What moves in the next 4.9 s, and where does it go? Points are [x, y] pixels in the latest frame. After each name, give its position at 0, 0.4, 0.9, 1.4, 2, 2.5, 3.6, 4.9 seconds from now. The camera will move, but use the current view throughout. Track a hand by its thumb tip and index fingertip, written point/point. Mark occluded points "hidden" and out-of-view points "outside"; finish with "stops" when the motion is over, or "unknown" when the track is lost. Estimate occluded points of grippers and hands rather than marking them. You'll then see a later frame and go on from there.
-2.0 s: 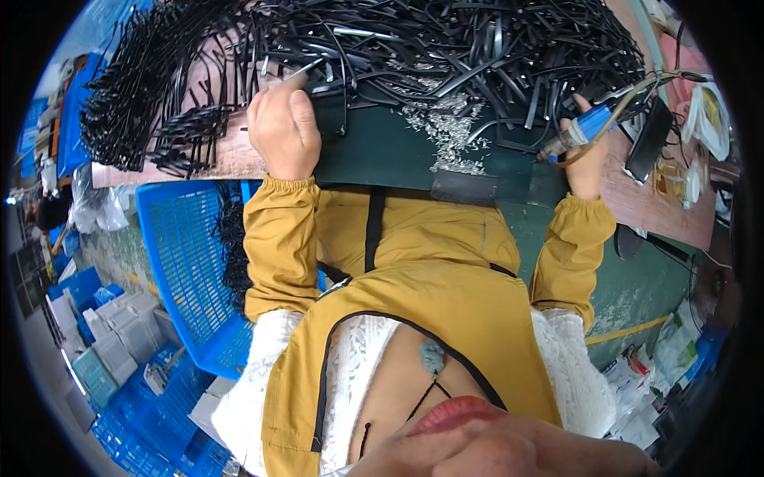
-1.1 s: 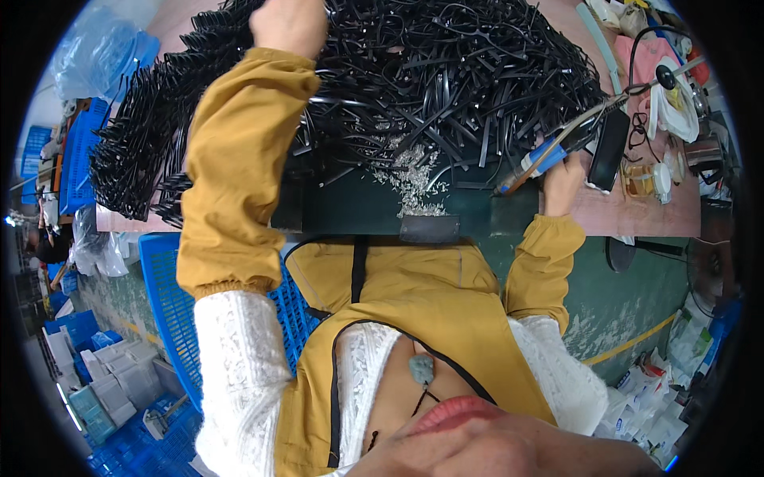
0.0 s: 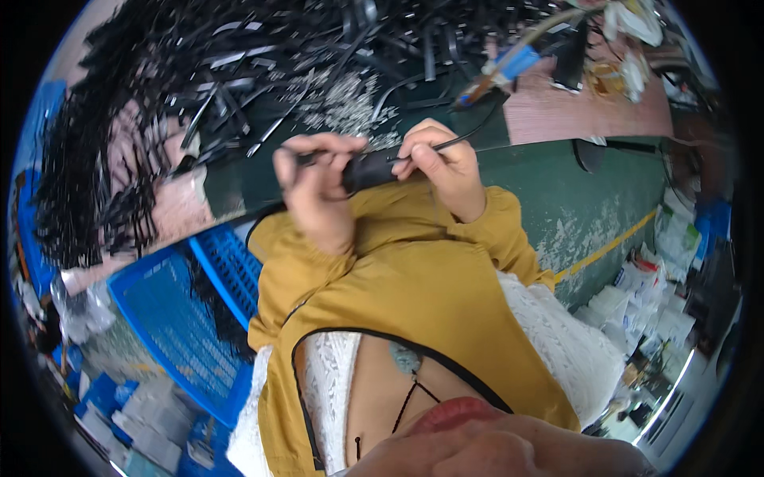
blue and black electric screwdriver: [518, 63] [518, 63] [518, 63] [518, 63] [518, 63] [518, 63] [471, 58] [502, 85]
black eyeglass frame front: [313, 159] [342, 218] [340, 214] [289, 203] [307, 212] [379, 221] [365, 198] [390, 228]
black eyeglass temple arm: [460, 137] [418, 122] [411, 130] [382, 204] [385, 265] [378, 269] [374, 303] [312, 282]
black eyeglass temple arm: hidden hidden hidden hidden [512, 109] [416, 117] [293, 131] [331, 134]
left hand: [315, 159]/[317, 140] [372, 217]/[327, 191] [354, 202]/[323, 182] [272, 173]/[298, 165] [274, 179]/[328, 185] [381, 193]/[406, 186] [357, 169]/[378, 157] [385, 180]/[411, 183]
right hand: [417, 144]/[410, 151] [384, 139]/[382, 130] [377, 156]/[371, 149] [251, 43]/[243, 35] [422, 93]/[414, 84] [381, 152]/[383, 142] [469, 27]/[447, 13] [479, 75]/[474, 68]

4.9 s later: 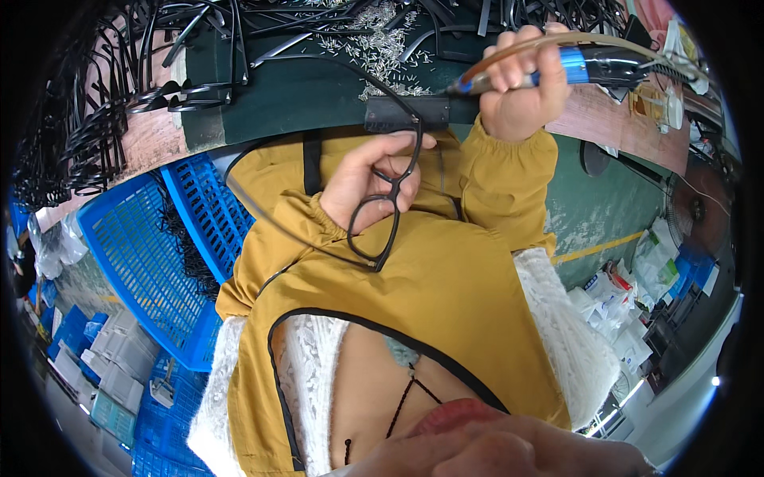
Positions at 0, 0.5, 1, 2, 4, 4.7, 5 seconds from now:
blue and black electric screwdriver: [566, 67] [547, 55] [512, 39] [569, 44] stops
black eyeglass frame front: [394, 187] [383, 173] [372, 176] hidden hidden hidden hidden
black eyeglass temple arm: [292, 236] [432, 271] [419, 284] hidden hidden hidden hidden
black eyeglass temple arm: [346, 66] [476, 163] [458, 162] hidden hidden hidden hidden
black eyeglass frame front: hidden hidden hidden hidden [369, 66] [348, 174] [358, 183]
black eyeglass temple arm: hidden hidden hidden hidden [458, 99] [451, 83] [460, 87]
left hand: [399, 132]/[428, 141] [401, 154]/[414, 133] [392, 156]/[404, 146] [186, 42]/[188, 56] [394, 63]/[403, 67] [390, 193]/[338, 129] [398, 188]/[358, 147]
right hand: [547, 46]/[542, 37] [536, 32]/[532, 15] [478, 24]/[489, 5] [519, 6]/outside [429, 98]/[435, 91] [401, 98]/[411, 83] [399, 98]/[406, 88]

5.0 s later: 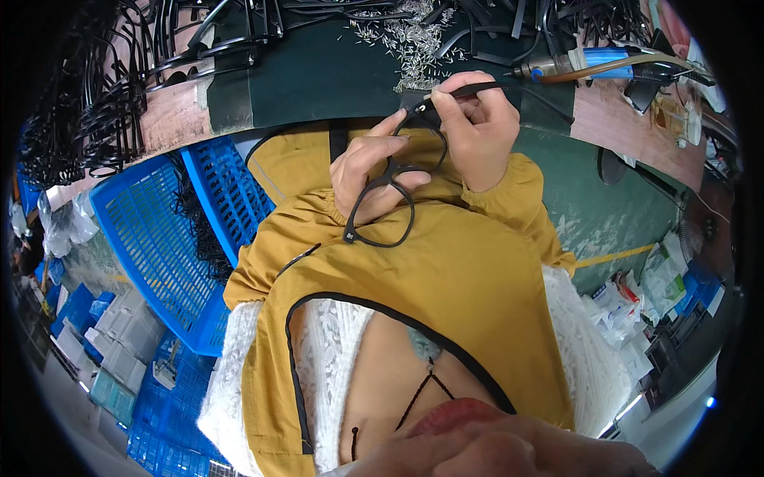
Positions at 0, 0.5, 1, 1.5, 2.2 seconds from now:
black eyeglass frame front: [389, 175] [347, 134] [326, 112] [323, 114] [412, 174]
black eyeglass temple arm: [495, 87] [454, 110] [429, 166] [427, 171] [424, 172]
black eyeglass temple arm: hidden hidden hidden [444, 39] [487, 84]
left hand: [428, 183]/[392, 139] [376, 133]/[339, 92] [327, 86]/[350, 83] [311, 77]/[356, 86] [425, 143]/[450, 145]
right hand: [434, 93]/[441, 84] [421, 118]/[410, 88] outside outside [447, 90]/[445, 85]

